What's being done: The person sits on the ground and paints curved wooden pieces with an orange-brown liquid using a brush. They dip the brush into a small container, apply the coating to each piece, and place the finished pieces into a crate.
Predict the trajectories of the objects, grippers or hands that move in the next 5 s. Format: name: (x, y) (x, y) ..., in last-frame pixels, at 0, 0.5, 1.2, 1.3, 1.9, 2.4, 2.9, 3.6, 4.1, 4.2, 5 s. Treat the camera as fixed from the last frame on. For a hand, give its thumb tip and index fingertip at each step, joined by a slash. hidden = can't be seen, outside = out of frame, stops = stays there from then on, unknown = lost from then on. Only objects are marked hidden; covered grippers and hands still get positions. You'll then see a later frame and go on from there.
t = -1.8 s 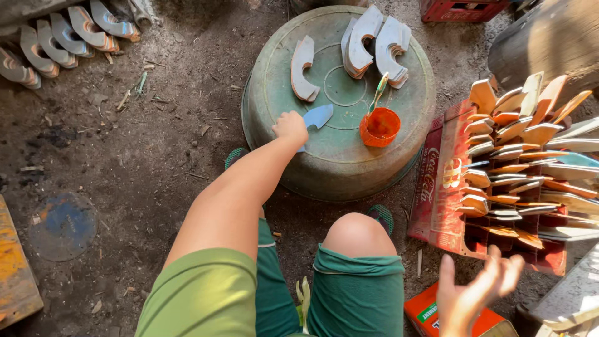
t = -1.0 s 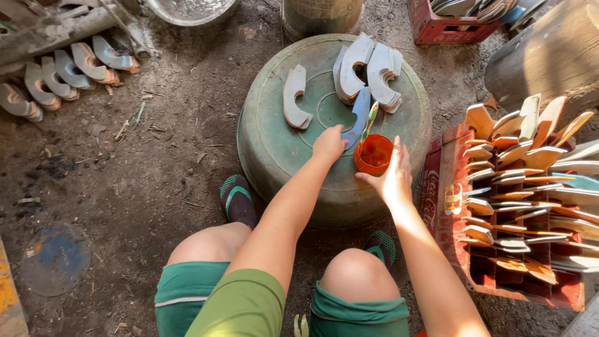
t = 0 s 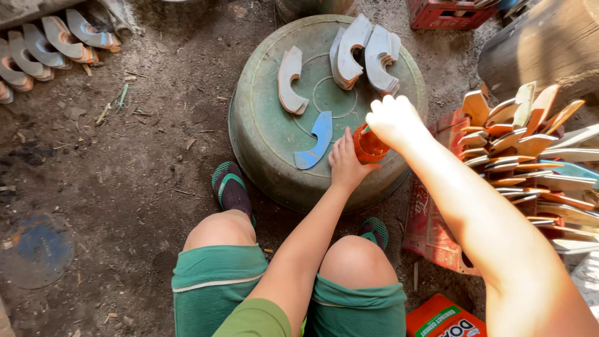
glue-stained toothbrush: (378, 131) (382, 138) (374, 148) (378, 142) (469, 116) (409, 124) (424, 117) (391, 138) (420, 124) (428, 128) (412, 149)
left hand: (380, 167)/(348, 128) (376, 164)/(351, 131) (376, 165)/(350, 127) (376, 165)/(349, 128) (380, 168)/(335, 127) (375, 169)/(335, 129) (360, 164)/(349, 136) (311, 145)/(301, 125) (250, 112)/(224, 94) (240, 106)/(219, 85) (314, 171)/(304, 156)
right hand: (379, 124)/(379, 122) (406, 136)/(407, 136) (393, 146)/(396, 146) (395, 141)/(399, 141) (508, 137)/(511, 126) (408, 150)/(400, 151) (409, 139)/(400, 136) (408, 140)/(408, 142) (440, 128)/(441, 132) (458, 136)/(458, 137) (439, 160)/(438, 160)

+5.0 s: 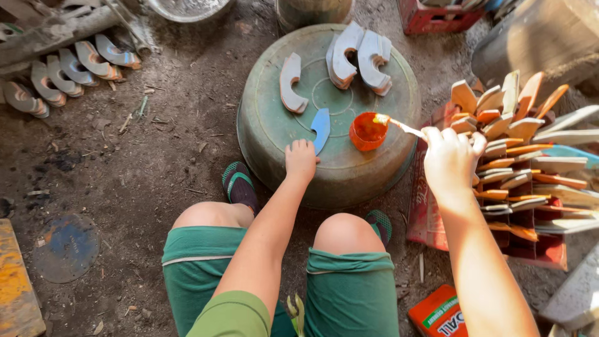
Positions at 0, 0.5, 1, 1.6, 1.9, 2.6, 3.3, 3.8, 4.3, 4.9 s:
blue curved flat piece: (322, 132) (344, 97) (355, 109) (362, 116) (366, 114) (367, 112) (372, 110) (374, 115) (374, 110) (378, 93)
glue-stained toothbrush: (404, 127) (405, 124) (402, 129) (398, 124) (402, 116) (385, 119) (414, 114) (401, 121) (419, 114) (404, 110)
left hand: (318, 160)/(309, 146) (318, 110)/(319, 106) (335, 119)/(338, 116) (335, 119)/(342, 116) (337, 118)/(344, 116) (343, 115)/(350, 113) (344, 113)/(352, 111) (345, 116)/(353, 114) (345, 115)/(353, 113) (352, 106)/(355, 93)
right hand: (429, 135)/(429, 135) (419, 146)/(418, 140) (408, 151)/(401, 150) (400, 143)/(404, 140) (404, 137)/(409, 134) (400, 131)/(405, 127) (417, 132)/(422, 128) (416, 135)/(421, 128) (424, 131)/(429, 127) (410, 131)/(413, 125)

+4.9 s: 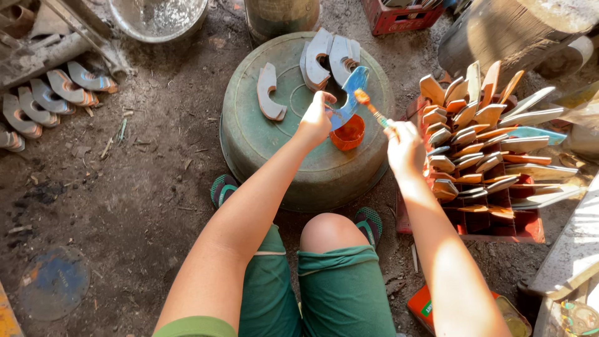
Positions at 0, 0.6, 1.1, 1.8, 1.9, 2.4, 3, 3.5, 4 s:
blue curved flat piece: (351, 100) (348, 83) (360, 99) (356, 139) (357, 144) (352, 103) (343, 98) (318, 93) (325, 96)
glue-stained toothbrush: (376, 113) (390, 104) (405, 92) (415, 110) (418, 106) (399, 98) (392, 89) (350, 136) (378, 143)
left hand: (328, 114)/(329, 101) (331, 110)/(323, 102) (345, 118)/(329, 107) (336, 119)/(341, 126) (328, 115)/(332, 121) (372, 125)/(371, 127) (338, 109)/(344, 108) (312, 108)/(322, 107) (314, 112)/(323, 108)
right hand: (384, 133)/(387, 127) (389, 128)/(390, 126) (376, 121)/(391, 112) (404, 132)/(412, 116) (404, 130)/(413, 115) (374, 125)/(392, 115) (378, 120)/(378, 116) (367, 127)/(370, 128) (386, 151)/(375, 154)

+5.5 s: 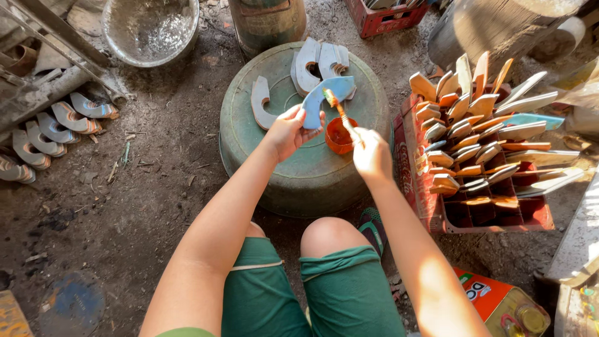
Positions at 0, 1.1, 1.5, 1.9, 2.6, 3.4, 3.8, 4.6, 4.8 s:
blue curved flat piece: (320, 94) (328, 90) (329, 89) (332, 92) (330, 94) (330, 92) (331, 90) stops
glue-stained toothbrush: (343, 116) (370, 110) (376, 109) (378, 104) (367, 103) (348, 109) (365, 98) (378, 100) (381, 100)
right hand: (362, 134)/(361, 127) (376, 134)/(378, 129) (378, 130)/(382, 127) (375, 126)/(378, 124) (372, 125)/(376, 123) (369, 126)/(366, 122) (368, 121)/(369, 119) (388, 120)/(391, 117) (394, 121)/(398, 118)

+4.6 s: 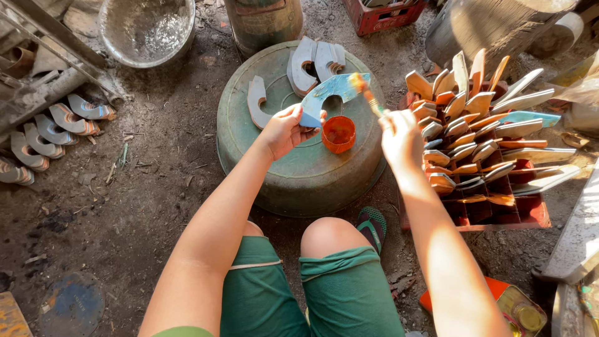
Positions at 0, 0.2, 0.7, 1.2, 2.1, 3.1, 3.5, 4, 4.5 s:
blue curved flat piece: (326, 91) (324, 88) (326, 86) (320, 86) (348, 93) (343, 142) (317, 105) (323, 103) (332, 113)
glue-stained toothbrush: (372, 101) (375, 101) (362, 119) (373, 103) (374, 97) (385, 110) (378, 119) (370, 130) (360, 135)
left hand: (300, 106)/(317, 107) (300, 104)/(316, 104) (302, 104)/(319, 103) (315, 113)/(322, 100) (317, 116)/(289, 93) (311, 162)/(321, 140) (305, 140)/(300, 119) (309, 135)/(304, 121) (308, 131)/(308, 128)
right hand: (382, 121)/(385, 118) (388, 122)/(392, 119) (371, 136)/(374, 132) (360, 127)/(369, 122) (353, 131)/(369, 116) (395, 131)/(395, 125) (353, 131)/(357, 130) (385, 141)/(389, 137) (371, 147)/(375, 142)

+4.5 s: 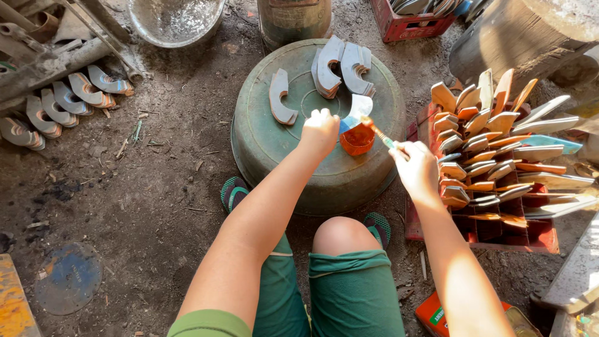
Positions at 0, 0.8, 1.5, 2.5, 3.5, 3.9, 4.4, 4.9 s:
blue curved flat piece: (358, 112) (362, 120) (365, 113) (353, 101) (333, 96) (347, 103) (354, 109) (357, 109)
glue-stained toothbrush: (384, 138) (375, 140) (392, 115) (368, 117) (394, 113) (390, 100) (391, 110) (384, 107)
left hand: (331, 128)/(332, 125) (333, 132)/(336, 125) (333, 125)/(339, 117) (322, 119)/(327, 113) (333, 104)/(334, 103) (337, 100)/(353, 104) (343, 105)/(361, 106) (347, 104)/(364, 104)
right hand: (394, 151)/(399, 147) (396, 145)/(403, 143) (399, 132)/(405, 129) (386, 130)/(387, 125) (409, 123)/(408, 125) (400, 120)/(397, 120) (403, 126)/(409, 121) (402, 121)/(407, 117)

